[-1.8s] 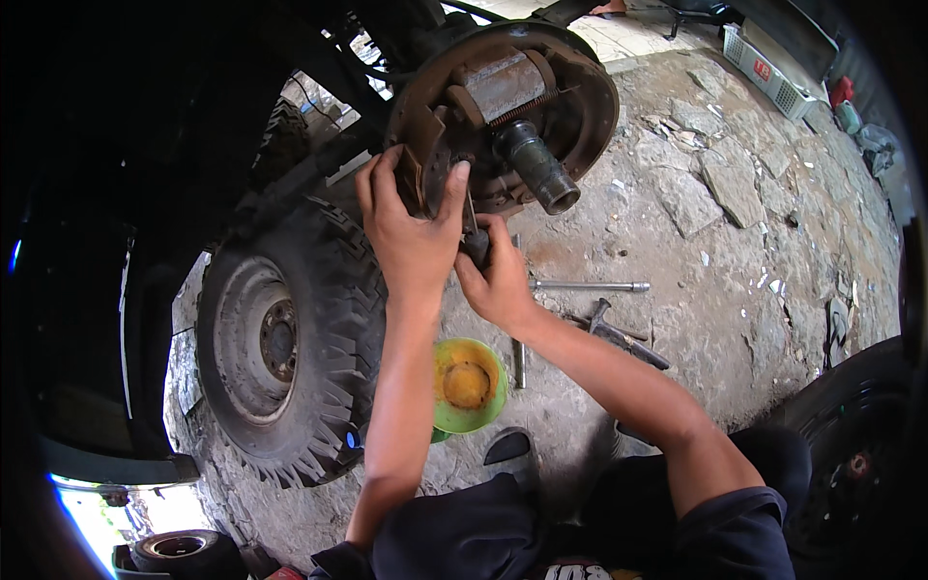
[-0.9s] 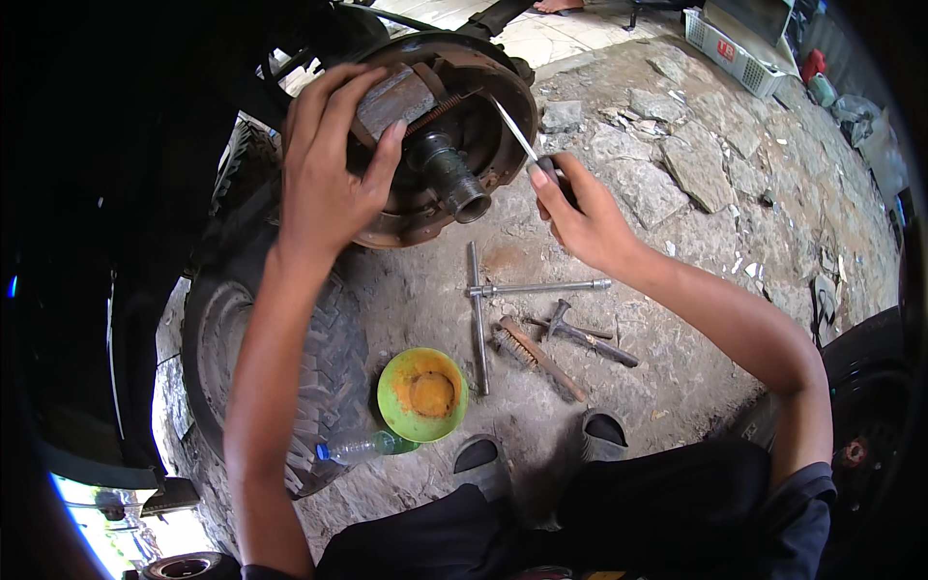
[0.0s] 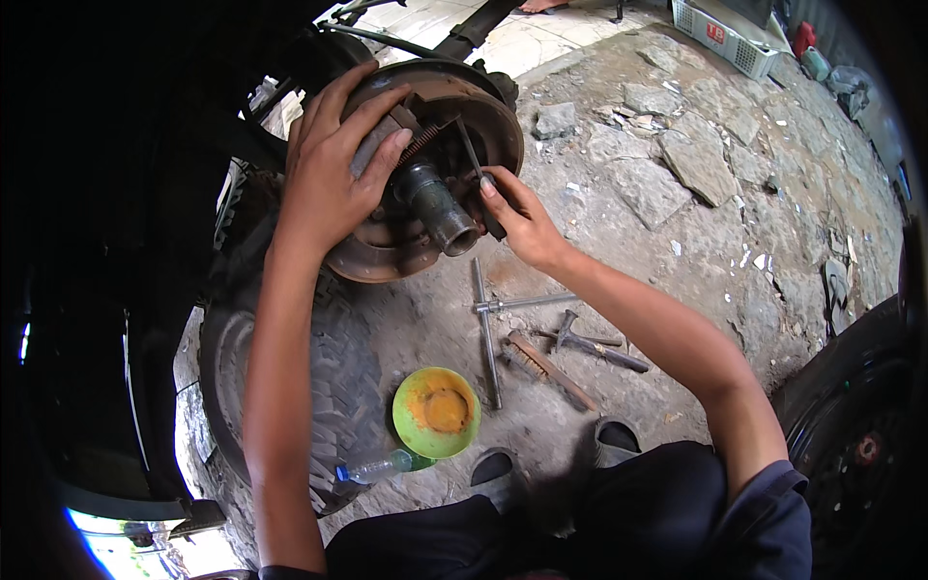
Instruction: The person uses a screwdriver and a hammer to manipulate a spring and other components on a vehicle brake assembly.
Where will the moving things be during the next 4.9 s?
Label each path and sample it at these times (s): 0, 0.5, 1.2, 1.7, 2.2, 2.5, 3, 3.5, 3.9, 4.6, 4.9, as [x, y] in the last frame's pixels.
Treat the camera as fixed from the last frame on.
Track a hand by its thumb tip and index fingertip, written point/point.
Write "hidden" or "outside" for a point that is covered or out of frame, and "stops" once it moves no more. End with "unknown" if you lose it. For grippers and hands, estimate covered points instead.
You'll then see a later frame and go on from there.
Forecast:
flat screwdriver with dark handle: [481, 180] [472, 155] [475, 149] [477, 147] [484, 161] [480, 161] [484, 155] [484, 148] [458, 174] [595, 212] [565, 289]
rusty coil spring: [422, 138] [422, 138] [422, 138] [422, 138] [422, 138] [422, 138] [435, 139] [435, 140] [449, 190] [471, 270] [471, 270]
left hand: [397, 133]/[403, 90] [402, 136]/[409, 92] [403, 136]/[409, 91] [398, 135]/[407, 92] [398, 134]/[406, 92] [400, 134]/[405, 92] [402, 135]/[405, 93] [401, 133]/[403, 93] [401, 135]/[408, 94] [418, 283]/[419, 261] [475, 331]/[476, 328]
right hand: [483, 183]/[470, 185] [470, 152]/[471, 195] [474, 150]/[470, 189] [471, 149]/[469, 183] [456, 166]/[474, 179] [447, 171]/[469, 172] [464, 152]/[472, 170] [470, 145]/[484, 185] [465, 152]/[484, 190] [568, 218]/[592, 243] [558, 294]/[568, 291]

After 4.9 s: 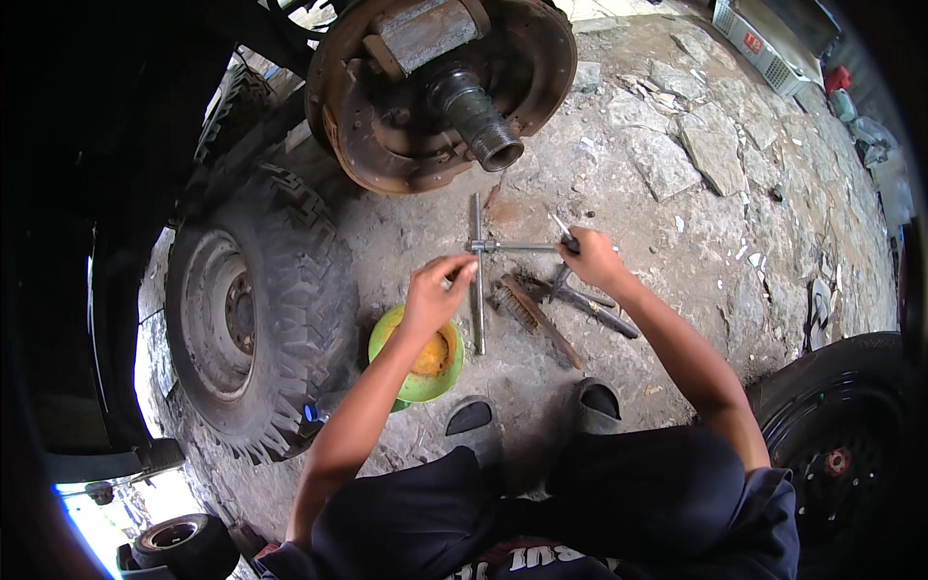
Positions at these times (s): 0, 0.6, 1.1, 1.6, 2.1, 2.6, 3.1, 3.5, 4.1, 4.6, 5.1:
flat screwdriver with dark handle: [570, 241] [508, 204] [507, 227] [480, 304] [520, 271] [616, 255] [602, 219] [575, 151] [533, 105] [550, 96] [560, 90]
rusty coil spring: [493, 196] [484, 228] [478, 248] [411, 341] [435, 341] stops
left hand: [477, 267]/[478, 264] [470, 258]/[473, 254] [473, 258]/[463, 241] [403, 325]/[402, 331] [482, 302]/[483, 290] [548, 270]/[549, 274] [564, 257]/[555, 270] [526, 207]/[533, 196] [504, 201]/[492, 174] [492, 187]/[486, 159] [531, 136]/[547, 78]
right hand: [561, 244]/[572, 244] [519, 211]/[507, 200] [500, 249]/[502, 240] [467, 323]/[477, 319] [515, 288]/[523, 274] [616, 271]/[625, 255] [611, 234]/[603, 236] [609, 182]/[593, 156] [570, 125]/[547, 117] [580, 116]/[558, 116] [613, 69]/[572, 117]

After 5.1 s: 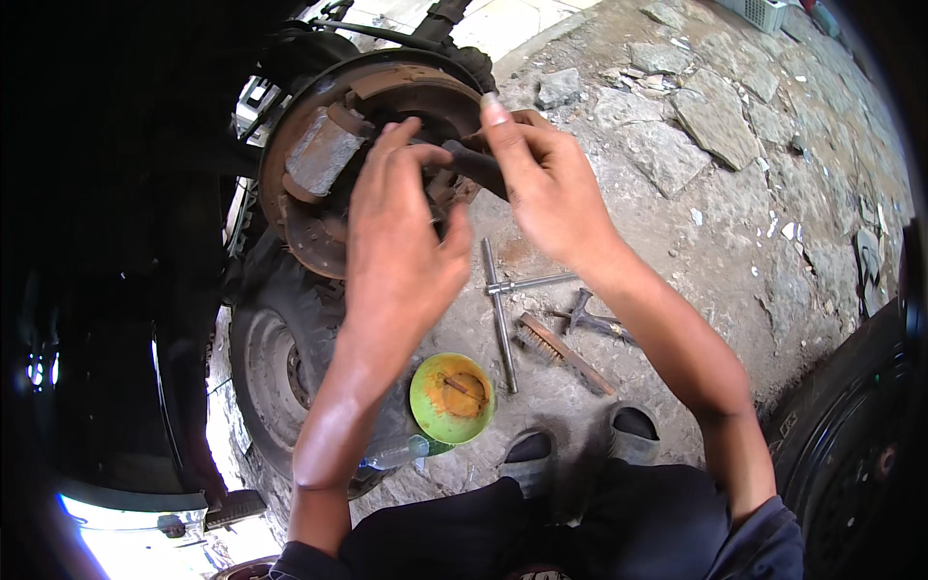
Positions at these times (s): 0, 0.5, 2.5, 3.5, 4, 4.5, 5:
flat screwdriver with dark handle: [455, 155] [473, 162] [465, 182] [474, 178] [471, 177] [473, 177] [463, 172]
dark metal hammer: [599, 325] [599, 325] [613, 314] [604, 280] [608, 281] [597, 278] [616, 320]
left hand: [448, 207]/[436, 150] [467, 172]/[466, 144] [501, 172]/[457, 176] [505, 165]/[463, 172] [499, 162]/[460, 172] stops
right hand: [490, 113]/[489, 170] [488, 93]/[504, 96] [617, 318]/[626, 308] [601, 287]/[588, 293] [601, 289]/[590, 294] [592, 284]/[577, 289] [597, 315]/[588, 299]

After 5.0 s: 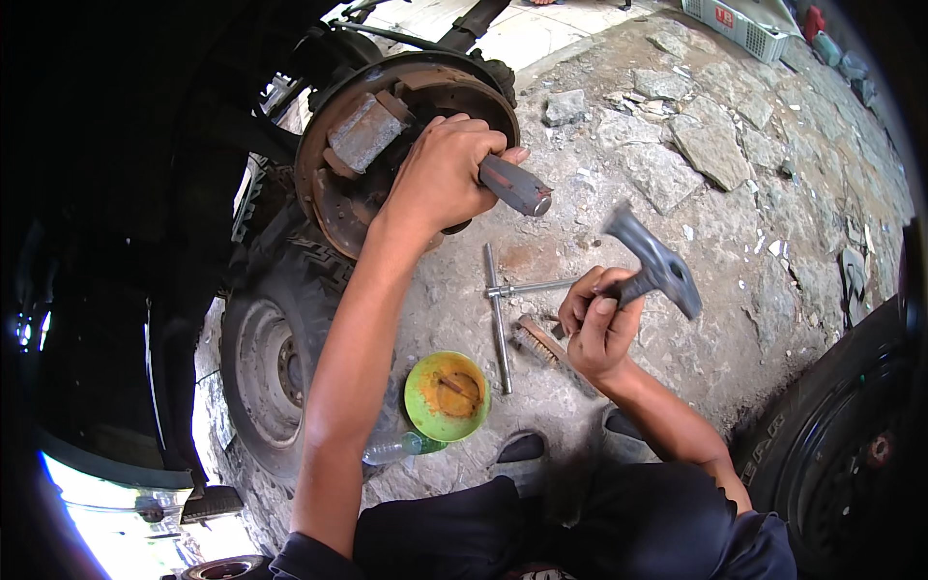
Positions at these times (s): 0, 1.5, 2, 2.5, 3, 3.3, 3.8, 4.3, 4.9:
dark metal hammer: [628, 290] [610, 301] [608, 294] [624, 297] [630, 296] [625, 297] [622, 298] [623, 298] [587, 306]
left hand: [521, 159]/[481, 165] [518, 165]/[476, 169] [524, 171]/[477, 166] [499, 198]/[517, 173] [515, 203]/[481, 180] [518, 201]/[481, 183] [523, 193]/[480, 179] [524, 194]/[482, 181] [520, 179]/[482, 175]
right hand: [603, 301]/[594, 289] [564, 295]/[563, 292] [574, 301]/[577, 289] [593, 311]/[594, 299] [602, 309]/[603, 301] [598, 311]/[598, 303] [597, 311]/[595, 303] [597, 313]/[595, 305] [554, 309]/[564, 295]

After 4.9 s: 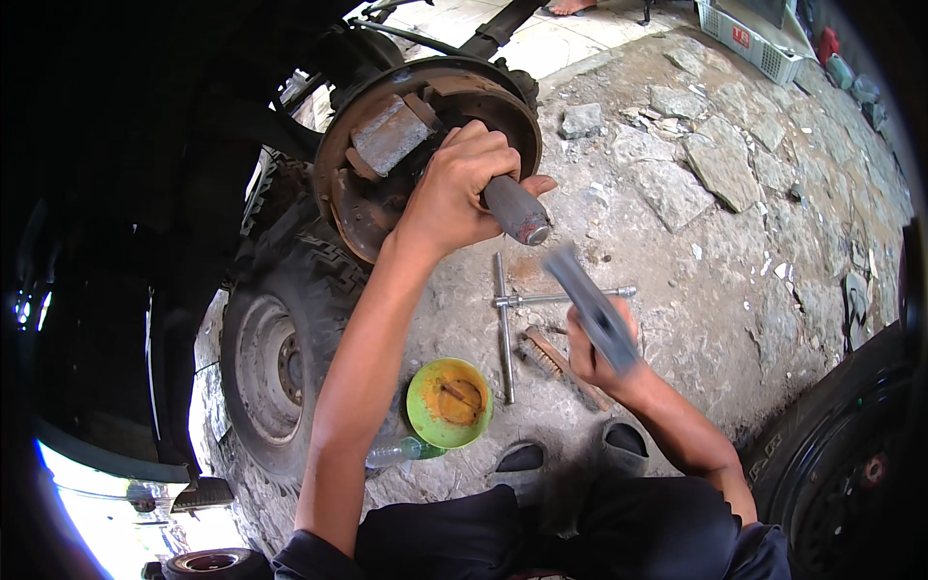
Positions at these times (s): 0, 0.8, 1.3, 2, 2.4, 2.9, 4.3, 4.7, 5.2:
flat screwdriver with dark handle: [497, 190] [505, 201] [545, 320] [509, 210] [507, 209] [520, 227] [504, 197] [502, 191] [501, 206]
dark metal hammer: [597, 322] [615, 326] [641, 325] [580, 248] [576, 249] [600, 265] [564, 259] [564, 254] [566, 236]
left hand: [541, 193]/[504, 187] [544, 201]/[507, 191] [569, 311]/[552, 304] [451, 199]/[438, 180] [450, 189]/[437, 164] [447, 189]/[440, 169] unknown
right hand: [565, 323]/[576, 309] [579, 332]/[590, 318] [600, 390]/[613, 308] [566, 233]/[546, 253] [566, 229]/[546, 253] [588, 251]/[562, 272] [567, 224]/[535, 236] [571, 216]/[533, 228] [557, 204]/[529, 239]

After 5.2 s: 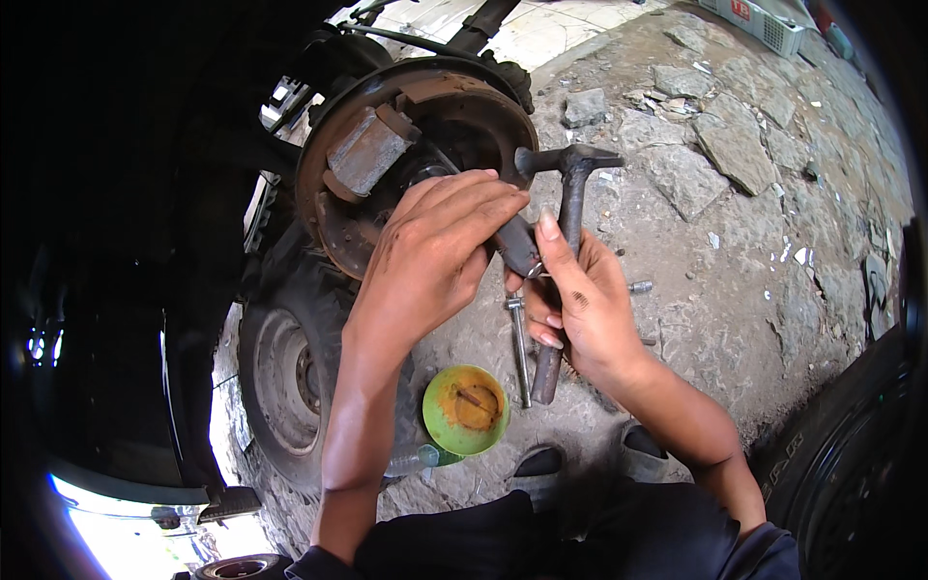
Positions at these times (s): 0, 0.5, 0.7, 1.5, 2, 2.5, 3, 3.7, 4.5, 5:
flat screwdriver with dark handle: [493, 217] [524, 241] [526, 255] [569, 278] [518, 248] [486, 300] [447, 287] [426, 269] [427, 261] [410, 263]
dark metal hammer: [567, 246] [616, 265] [626, 279] [650, 293] [605, 266] [568, 334] [596, 353] [527, 308] [514, 312] [498, 306]
left hand: [473, 244]/[518, 200] [504, 276]/[521, 229] [496, 296]/[495, 250] [536, 268]/[572, 239] [551, 313]/[544, 247] [456, 347]/[447, 286] [414, 269]/[446, 244] [423, 249]/[436, 247] [426, 247]/[437, 246] [381, 237]/[428, 250]
right hand: [553, 212]/[527, 250] [583, 259]/[575, 274] [588, 281]/[589, 287] [605, 323]/[623, 282] [558, 291]/[583, 274] [522, 381]/[543, 347] [556, 376]/[575, 354] [464, 345]/[499, 298] [446, 337]/[491, 299] [431, 346]/[472, 305]

